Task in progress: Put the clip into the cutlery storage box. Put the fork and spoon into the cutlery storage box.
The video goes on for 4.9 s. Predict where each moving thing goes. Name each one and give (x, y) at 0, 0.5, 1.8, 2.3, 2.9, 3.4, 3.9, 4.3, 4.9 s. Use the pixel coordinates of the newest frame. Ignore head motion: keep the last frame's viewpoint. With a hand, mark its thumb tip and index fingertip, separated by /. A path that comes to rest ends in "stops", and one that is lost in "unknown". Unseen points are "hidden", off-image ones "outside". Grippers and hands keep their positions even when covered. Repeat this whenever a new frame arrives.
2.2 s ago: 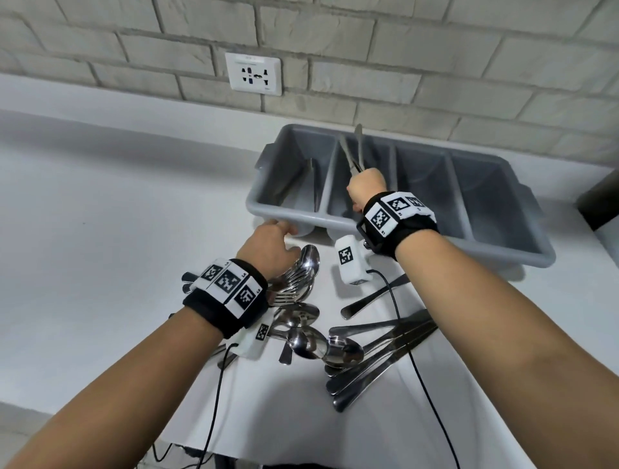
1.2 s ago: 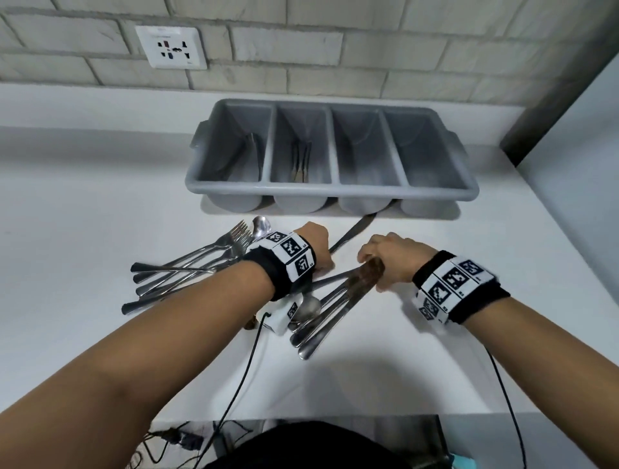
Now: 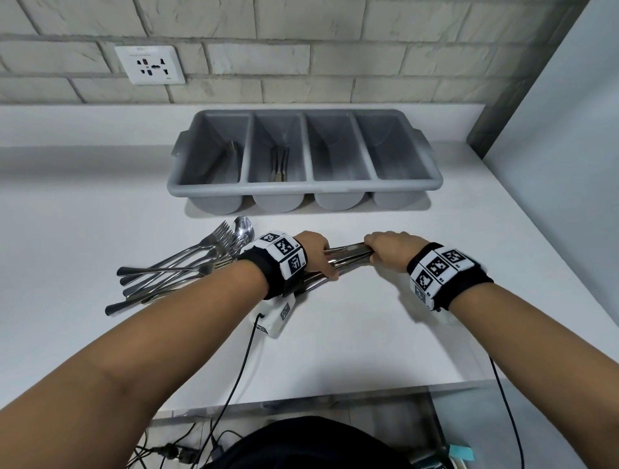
bunch of table knives: (337, 261) (352, 219) (279, 154) (283, 163) (279, 171) (278, 160) stops
bunch of steel forks: (179, 263) (179, 263) (179, 263) (179, 263) (179, 263) (179, 263) (162, 259) (144, 262) (132, 265)
bunch of steel spoons: (274, 299) (274, 299) (274, 299) (274, 299) (274, 299) (274, 299) (220, 282) (215, 283) (238, 268)
left hand: (338, 275)/(325, 259) (344, 236)/(342, 242) (291, 161)/(290, 165) (272, 163)/(271, 170) (265, 153)/(271, 151) (208, 250)/(222, 242) (189, 270)/(187, 251) (194, 265)/(178, 251) (190, 246)/(182, 248)
right hand: (371, 256)/(370, 254) (384, 195)/(380, 162) (293, 174)/(290, 186) (292, 166)/(288, 169) (285, 169)/(280, 161) (251, 268)/(259, 256) (246, 276)/(251, 264) (232, 282)/(244, 268) (264, 265)/(263, 251)

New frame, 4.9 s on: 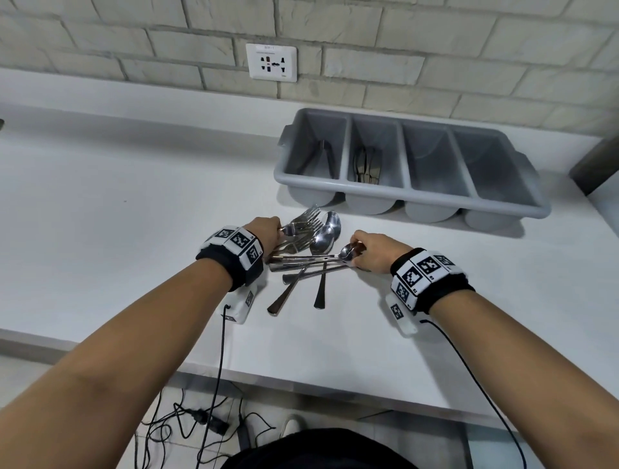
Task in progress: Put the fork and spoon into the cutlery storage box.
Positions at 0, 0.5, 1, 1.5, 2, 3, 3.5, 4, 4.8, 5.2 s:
bunch of steel forks: (290, 237) (327, 239) (350, 217) (378, 179) (406, 196) (431, 149) (423, 178) stops
bunch of steel spoons: (324, 260) (340, 255) (370, 215) (404, 177) (429, 193) (529, 147) (499, 174) (472, 169) stops
pair of steel forks: hidden hidden (239, 227) (239, 227) (239, 227) (239, 227) (239, 227) (239, 227) (270, 233) (279, 232)
pair of steel spoons: (309, 271) (309, 271) (309, 271) (309, 271) (309, 271) (309, 271) (309, 271) (309, 271) (316, 246) (308, 229)
left hand: (285, 231)/(275, 232) (327, 256)/(318, 235) (342, 234)/(336, 235) (380, 195)/(372, 202) (409, 214)/(419, 206) (432, 151)/(448, 151) (438, 168)/(428, 173) (412, 156)/(424, 153) (280, 237)/(249, 229) (262, 248)/(257, 247)
right hand: (352, 262)/(349, 248) (357, 252)/(363, 246) (369, 221)/(388, 186) (375, 196)/(362, 202) (409, 207)/(399, 196) (537, 166)/(526, 162) (505, 185)/(500, 185) (491, 169)/(486, 163) (304, 255)/(325, 250) (329, 246)/(331, 244)

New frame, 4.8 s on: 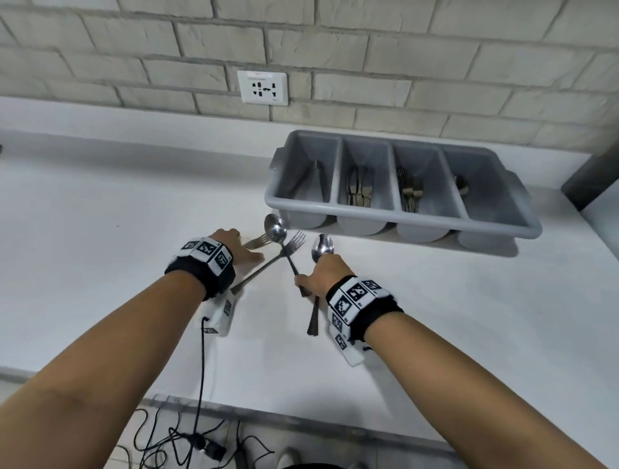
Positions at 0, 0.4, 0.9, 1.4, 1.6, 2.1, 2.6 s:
pair of steel forks: (263, 256) (272, 254) (279, 256) (322, 243) (345, 230) (419, 169) (425, 177)
pair of steel spoons: (308, 271) (304, 253) (308, 254) (353, 244) (391, 232) (516, 181) (502, 177)
left hand: (272, 261)/(241, 252) (254, 272)/(249, 271) (258, 266)/(256, 264) (308, 246)/(314, 244) (339, 234)/(342, 228) (405, 198)/(415, 192) (431, 171)/(427, 176)
right hand: (296, 279)/(318, 273) (321, 270)/(324, 266) (328, 279)/(334, 273) (378, 268)/(377, 275) (418, 258)/(411, 257) (534, 220)/(528, 204) (518, 199)/(510, 192)

